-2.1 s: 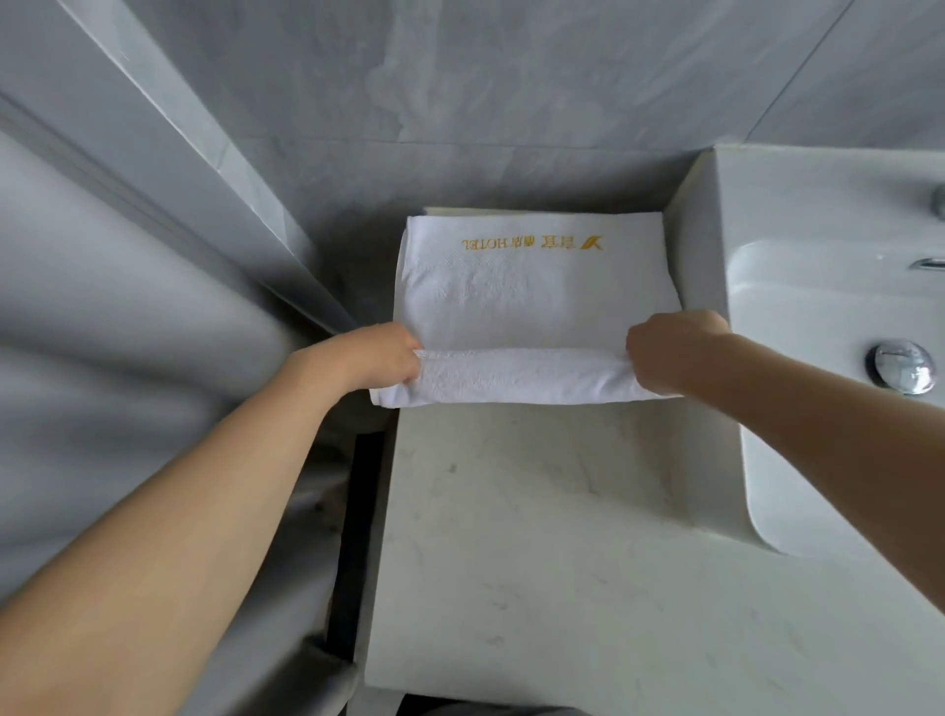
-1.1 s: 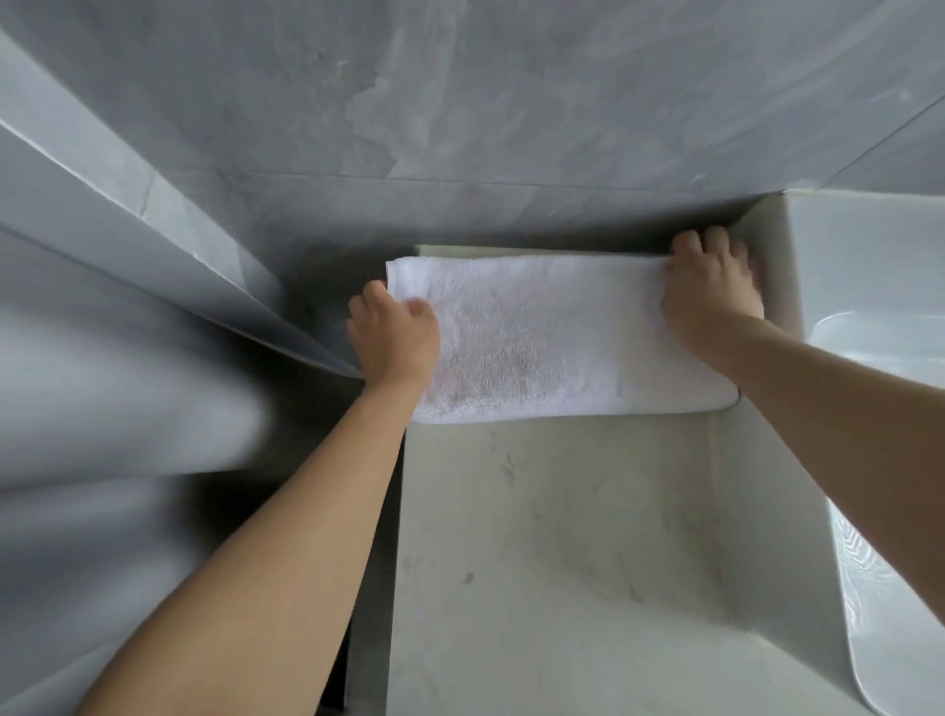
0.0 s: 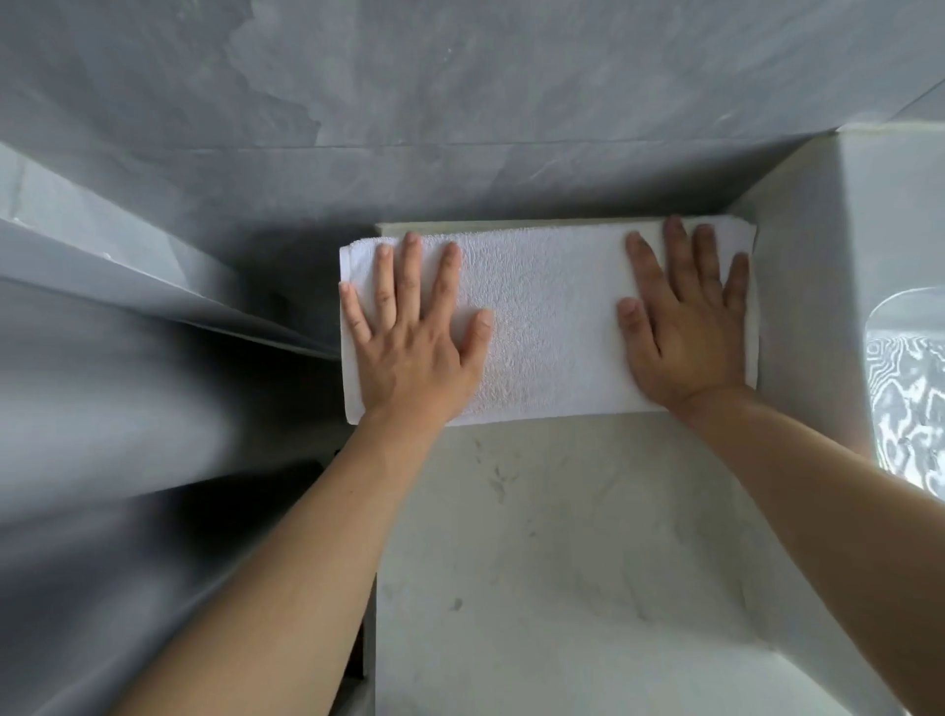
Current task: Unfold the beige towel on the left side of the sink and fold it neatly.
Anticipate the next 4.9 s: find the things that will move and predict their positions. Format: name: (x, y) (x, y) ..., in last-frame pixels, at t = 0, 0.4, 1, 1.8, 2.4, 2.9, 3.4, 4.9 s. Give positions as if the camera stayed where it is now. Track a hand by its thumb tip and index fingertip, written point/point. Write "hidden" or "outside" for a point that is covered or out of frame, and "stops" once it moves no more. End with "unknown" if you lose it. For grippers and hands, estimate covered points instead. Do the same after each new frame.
left hand: (480, 308)/(444, 242) (484, 305)/(450, 238) outside/(872, 485) outside outside outside outside outside
right hand: (630, 296)/(641, 236) (640, 306)/(663, 236) outside outside outside outside outside outside

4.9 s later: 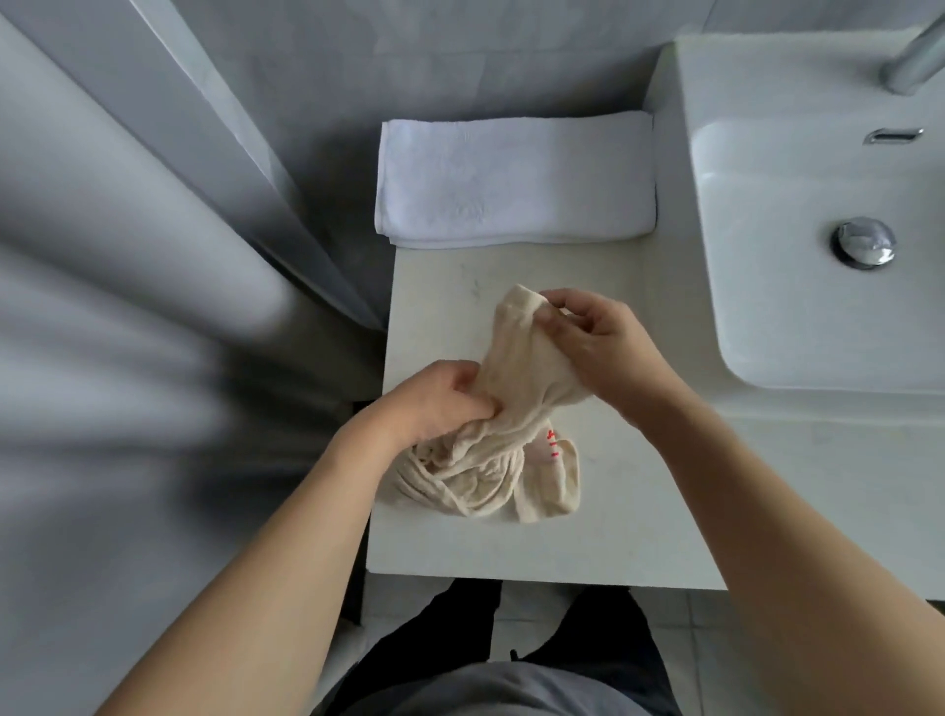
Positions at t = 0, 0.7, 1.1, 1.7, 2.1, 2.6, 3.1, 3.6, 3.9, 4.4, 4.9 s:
beige towel with red lettering: (502, 413) (480, 409) (521, 430) (503, 371) (513, 206) (509, 223) (502, 218) (511, 221) (522, 226) (523, 235) (529, 232)
left hand: (495, 405)/(492, 399) (442, 383)/(433, 399) (447, 393)/(444, 385) (383, 305)/(372, 300) (397, 134)/(384, 124) (420, 159)/(422, 178) (411, 133)/(409, 142) (468, 145)/(480, 128) (511, 163)/(501, 143) (506, 166)/(503, 137) (504, 167)/(502, 138)
right hand: (536, 306)/(524, 309) (523, 384)/(529, 392) (611, 387)/(611, 402) (615, 318)/(617, 294) (674, 81)/(688, 33) (549, 166)/(557, 131) (554, 169)/(561, 130) (552, 171)/(561, 131) (555, 167)/(566, 135) (598, 206)/(637, 176) (593, 208)/(597, 182)

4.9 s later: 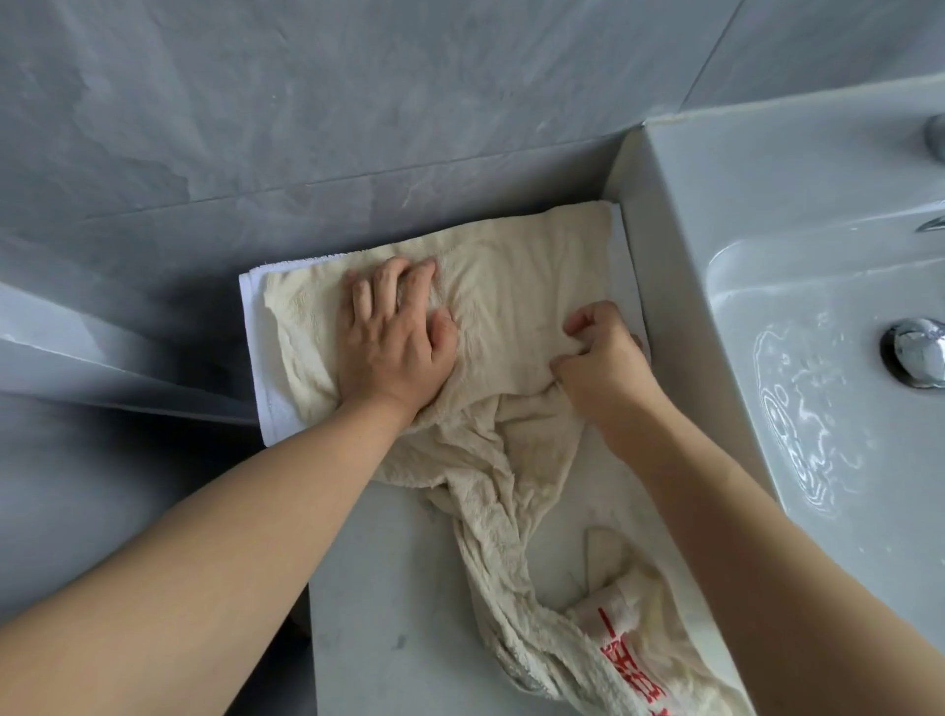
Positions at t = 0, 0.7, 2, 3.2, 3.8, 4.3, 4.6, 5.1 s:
beige towel with red lettering: (487, 413) (490, 413) (486, 423) (495, 470) (504, 529) (508, 590) (503, 586) (492, 710)
left hand: (433, 312)/(421, 267) (435, 311)/(419, 264) (431, 314)/(423, 268) (477, 511)/(451, 466) (516, 640)/(507, 669) (449, 689)/(453, 688) outside outside
right hand: (568, 360)/(568, 324) (578, 254)/(583, 232) (517, 313)/(522, 263) (609, 548)/(602, 512) (616, 599)/(611, 559) (669, 680)/(646, 687) outside outside

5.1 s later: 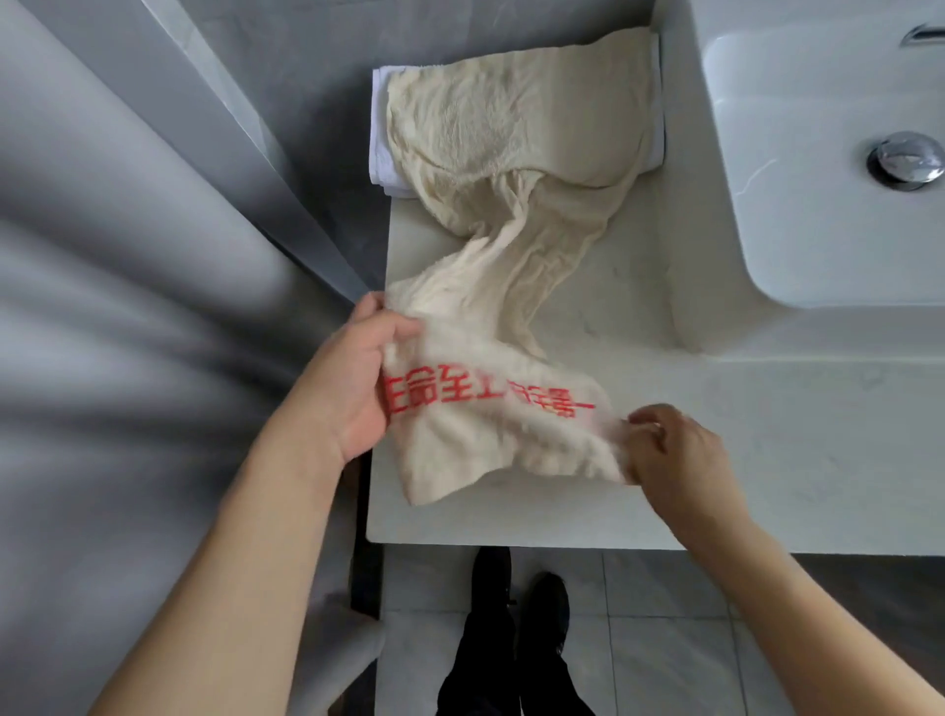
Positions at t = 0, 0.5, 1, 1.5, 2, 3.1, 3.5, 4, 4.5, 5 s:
beige towel with red lettering: (502, 266) (511, 284) (527, 281) (518, 288) (521, 289) (516, 281) (511, 287) (505, 256) (511, 254) (513, 276)
left hand: (419, 326)/(418, 305) (428, 326)/(438, 321) (482, 308)/(473, 312) (420, 290)/(389, 275) (409, 198)/(410, 198) (374, 165)/(371, 165) (395, 99)/(377, 96) (376, 44)/(380, 39) (479, 168)/(468, 126) (478, 162)/(468, 119)
right hand: (645, 433)/(628, 426) (534, 354)/(557, 364) (604, 325)/(599, 343) (606, 298)/(615, 301) (609, 176)/(612, 183) (627, 194)/(641, 175) (522, 143)/(543, 105) (527, 142)/(548, 102) (546, 134)/(564, 97) (559, 192)/(582, 138)

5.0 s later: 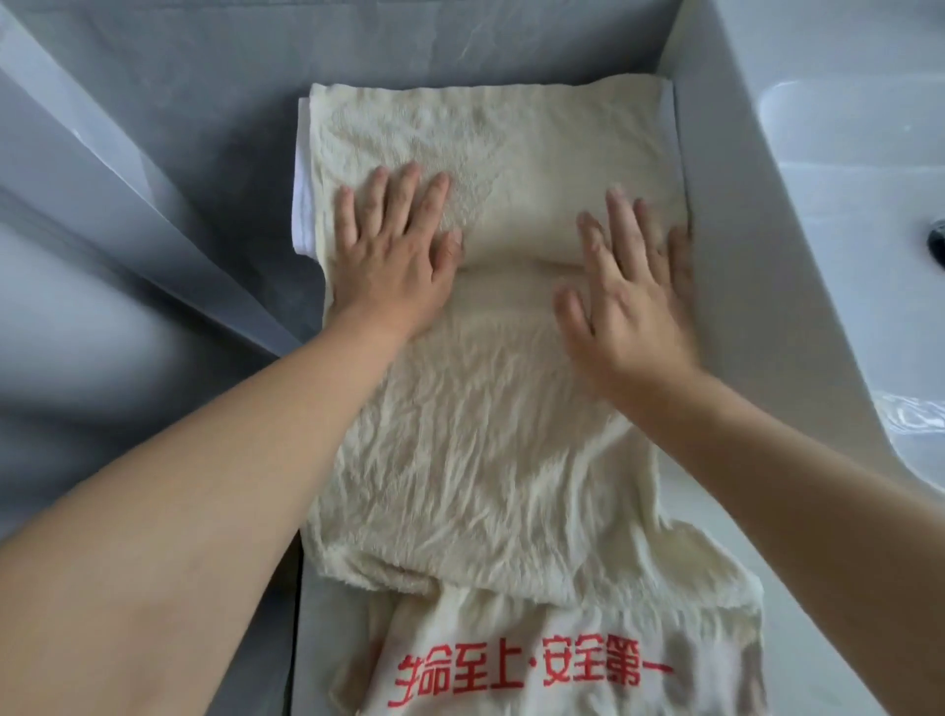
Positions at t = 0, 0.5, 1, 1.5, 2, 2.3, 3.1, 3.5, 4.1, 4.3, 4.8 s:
beige towel with red lettering: (499, 384) (520, 422) (522, 431) (527, 459) (522, 507) (528, 519) (530, 449) (539, 486) (514, 388) (511, 382) (523, 444)
left hand: (448, 230)/(432, 174) (458, 464)/(437, 387) (379, 618)/(376, 646) (355, 633)/(360, 630) outside outside/(250, 684) (424, 426)/(372, 364) (556, 397)/(546, 354) (687, 359)/(677, 291) (688, 355)/(676, 286) (487, 418)/(460, 340)
right hand: (567, 284)/(592, 210) (589, 426)/(605, 352) (661, 522)/(676, 520) (759, 563)/(729, 594) outside outside (721, 492)/(741, 491) (639, 557)/(651, 477) (647, 561)/(667, 479) (642, 561)/(668, 475) (651, 567)/(670, 481)

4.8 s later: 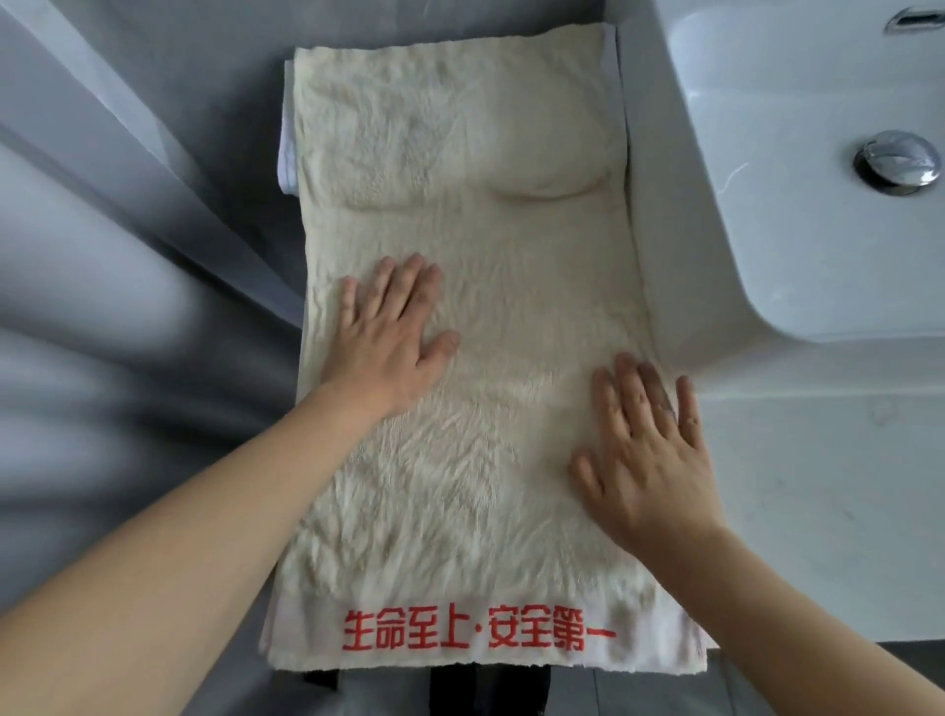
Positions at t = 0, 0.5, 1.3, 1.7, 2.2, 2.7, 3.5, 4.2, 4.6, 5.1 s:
beige towel with red lettering: (480, 347) (475, 344) (466, 355) (468, 371) (471, 384) (455, 308) (463, 189) (465, 168) stops
left hand: (450, 326)/(428, 261) (432, 321)/(415, 259) (412, 519)/(397, 444) (309, 596)/(303, 545) (272, 665)/(302, 618) (171, 587)/(188, 498) (292, 157)/(290, 136) (304, 45)/(304, 66) (311, 48)/(316, 69) (320, 40)/(310, 51)
right hand: (585, 444)/(610, 380) (511, 321)/(522, 265) (574, 520)/(588, 441) (675, 642)/(757, 604) (657, 629)/(665, 650) (784, 498)/(758, 478) outside/(678, 46) outside (620, 28)/(619, 6) (452, 33)/(457, 38)

